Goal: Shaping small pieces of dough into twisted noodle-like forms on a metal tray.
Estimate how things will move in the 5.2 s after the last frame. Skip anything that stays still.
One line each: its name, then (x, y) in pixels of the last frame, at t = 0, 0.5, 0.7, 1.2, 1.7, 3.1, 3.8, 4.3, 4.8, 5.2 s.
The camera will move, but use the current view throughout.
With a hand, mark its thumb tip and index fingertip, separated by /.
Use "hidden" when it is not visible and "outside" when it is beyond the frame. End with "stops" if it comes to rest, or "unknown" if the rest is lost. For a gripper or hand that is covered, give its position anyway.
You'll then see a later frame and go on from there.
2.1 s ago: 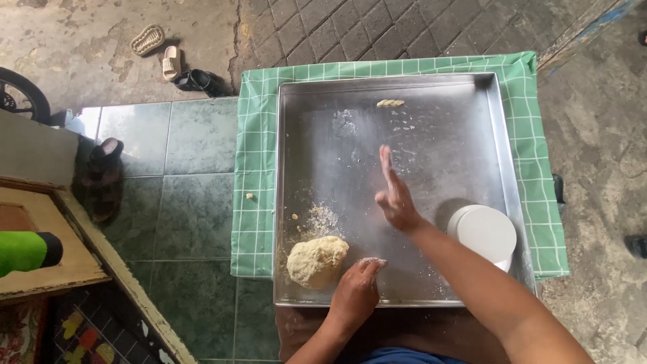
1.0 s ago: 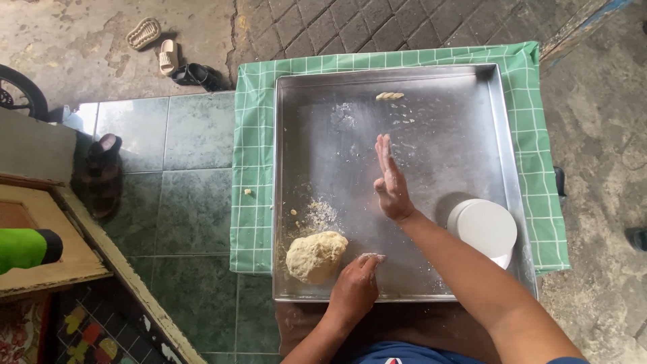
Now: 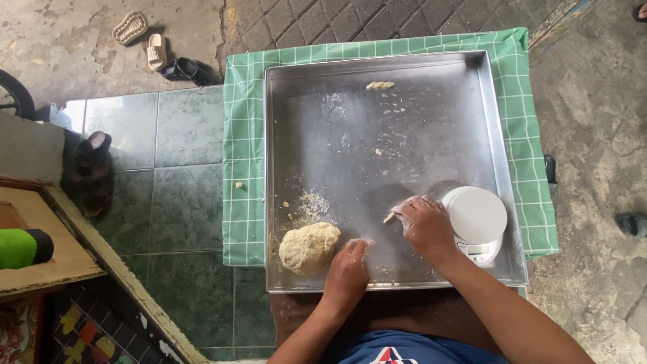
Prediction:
thin dough strand: (391, 215) hidden hidden hidden (384, 200) hidden (394, 211) stops
left hand: (357, 261)/(371, 244) (354, 264)/(369, 244) (352, 262)/(368, 243) (355, 260)/(369, 240) (358, 259)/(370, 242) (393, 244)/(391, 216) (390, 237)/(381, 209) (405, 237)/(393, 206) (396, 240)/(396, 206) (393, 241)/(384, 211)
right hand: (403, 216)/(390, 219) (374, 233)/(380, 198) (372, 229)/(379, 195) (372, 210)/(380, 181) (375, 215)/(385, 186) (403, 235)/(395, 213) (410, 229)/(404, 203) (415, 245)/(405, 217) (409, 268)/(401, 244) (403, 244)/(401, 217)

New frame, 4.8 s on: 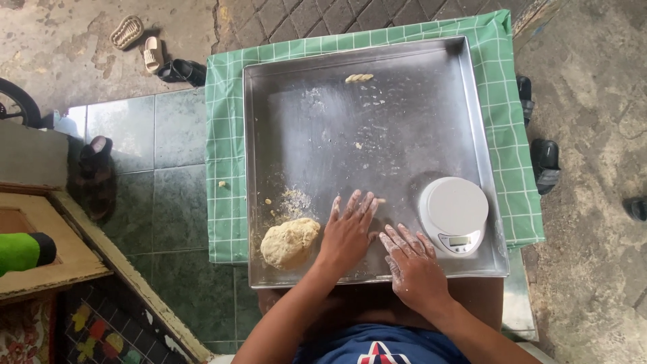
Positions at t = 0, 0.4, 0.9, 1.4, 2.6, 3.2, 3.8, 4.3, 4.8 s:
thin dough strand: (377, 201) (374, 204) (367, 209) (368, 213) (369, 219) (363, 217) (363, 225) (362, 236) (372, 222)
left hand: (378, 233)/(378, 198) (373, 233)/(365, 204) (373, 246)/(358, 209) (376, 246)/(363, 209) (369, 250)/(346, 217) (363, 246)/(344, 221) (353, 250)/(344, 218) (350, 252)/(342, 219) (363, 228)/(365, 223)
right hand: (391, 260)/(383, 236) (384, 237)/(382, 210) (378, 236)/(377, 210) (383, 234)/(374, 207) (379, 245)/(374, 219) (364, 240)/(366, 212) (361, 250)/(365, 221) (367, 253)/(363, 230) (377, 224)/(380, 221)

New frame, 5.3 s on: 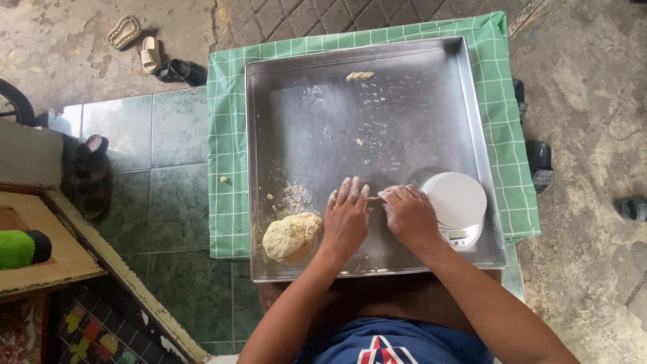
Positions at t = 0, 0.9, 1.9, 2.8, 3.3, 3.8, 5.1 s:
thin dough strand: (374, 198) (370, 203) (372, 207) (373, 207) (379, 209) (380, 210) (369, 216)
left hand: (369, 210)/(367, 190) (382, 235)/(376, 202) (382, 240)/(369, 203) (384, 240)/(368, 202) (387, 246)/(367, 206) (385, 244)/(373, 206) (357, 240)/(343, 214)
right hand: (383, 203)/(387, 198) (397, 233)/(391, 211) (381, 234)/(376, 209) (386, 231)/(378, 206) (394, 230)/(390, 204) (388, 231)/(384, 205) (380, 231)/(373, 211)

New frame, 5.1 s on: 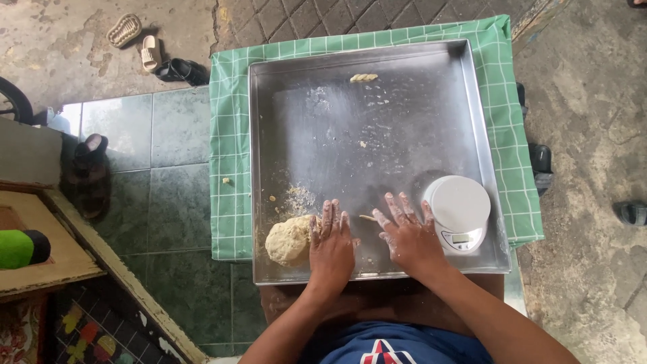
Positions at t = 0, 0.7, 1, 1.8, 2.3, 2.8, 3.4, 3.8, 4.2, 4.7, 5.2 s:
thin dough strand: (371, 218) (409, 159) stops
thin dough strand: hidden hidden hidden (362, 213) (370, 218) (377, 202) (376, 208) hidden hidden hidden hidden
left hand: (359, 242)/(345, 216) (336, 237)/(339, 229) (347, 228)/(354, 219) (359, 212)/(362, 214) (366, 218)/(364, 216) (329, 225)/(334, 210) (284, 200)/(283, 188) (294, 197)/(293, 190) (300, 200)/(297, 194) (305, 200)/(302, 195) (308, 200)/(302, 194)
right hand: (382, 233)/(375, 214) (413, 159)/(416, 159) (410, 167)/(416, 158) (362, 217)/(364, 208) (372, 214)/(365, 226) (375, 212)/(381, 213) (376, 209)/(377, 206) (369, 231)/(370, 208) (341, 201)/(357, 168) (348, 222)/(363, 185) (355, 251)/(371, 207)

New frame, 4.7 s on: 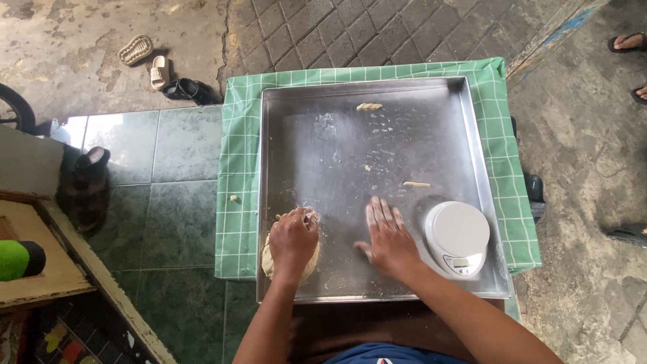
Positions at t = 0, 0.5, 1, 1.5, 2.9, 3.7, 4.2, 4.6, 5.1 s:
thin dough strand: hidden hidden (384, 234) (384, 234) (384, 234) (379, 223) (375, 217) hidden hidden
left hand: (312, 220)/(308, 215) (315, 220)/(309, 214) (318, 220)/(309, 216) (319, 222)/(310, 216) (321, 219)/(312, 214) (323, 219)/(313, 215) (325, 219)/(325, 215) (376, 255)/(375, 225) (373, 247)/(372, 223)
right hand: (353, 243)/(368, 207) (360, 273)/(376, 229) (375, 186)/(373, 161) (325, 213)/(339, 173) (385, 157)/(383, 140) (345, 241)/(362, 202) (378, 231)/(383, 206) (392, 250)/(380, 222) (387, 248)/(378, 221)

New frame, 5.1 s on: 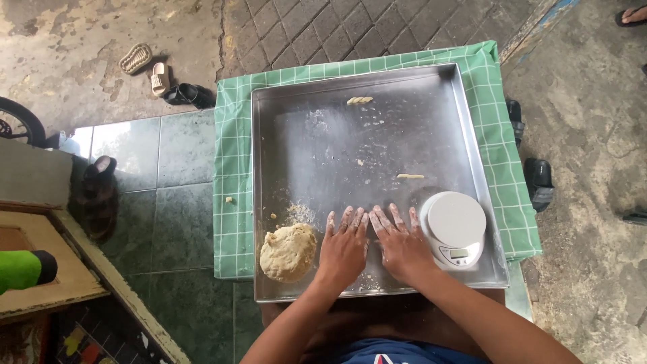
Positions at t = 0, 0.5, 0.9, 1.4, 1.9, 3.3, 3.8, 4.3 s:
thin dough strand: hidden hidden hidden (374, 219) hidden (362, 216) (359, 218) (358, 220)
left hand: (366, 242)/(365, 217) (374, 243)/(373, 213) (374, 245)/(372, 216) (375, 247)/(368, 215) (374, 245)/(369, 216) (356, 249)/(344, 222) stops
right hand: (381, 242)/(372, 216) (388, 238)/(377, 215) (385, 235)/(377, 215) (379, 220)/(379, 218) (385, 237)/(374, 215) (359, 240)/(364, 214) (360, 247)/(360, 221) (359, 249)/(357, 224)

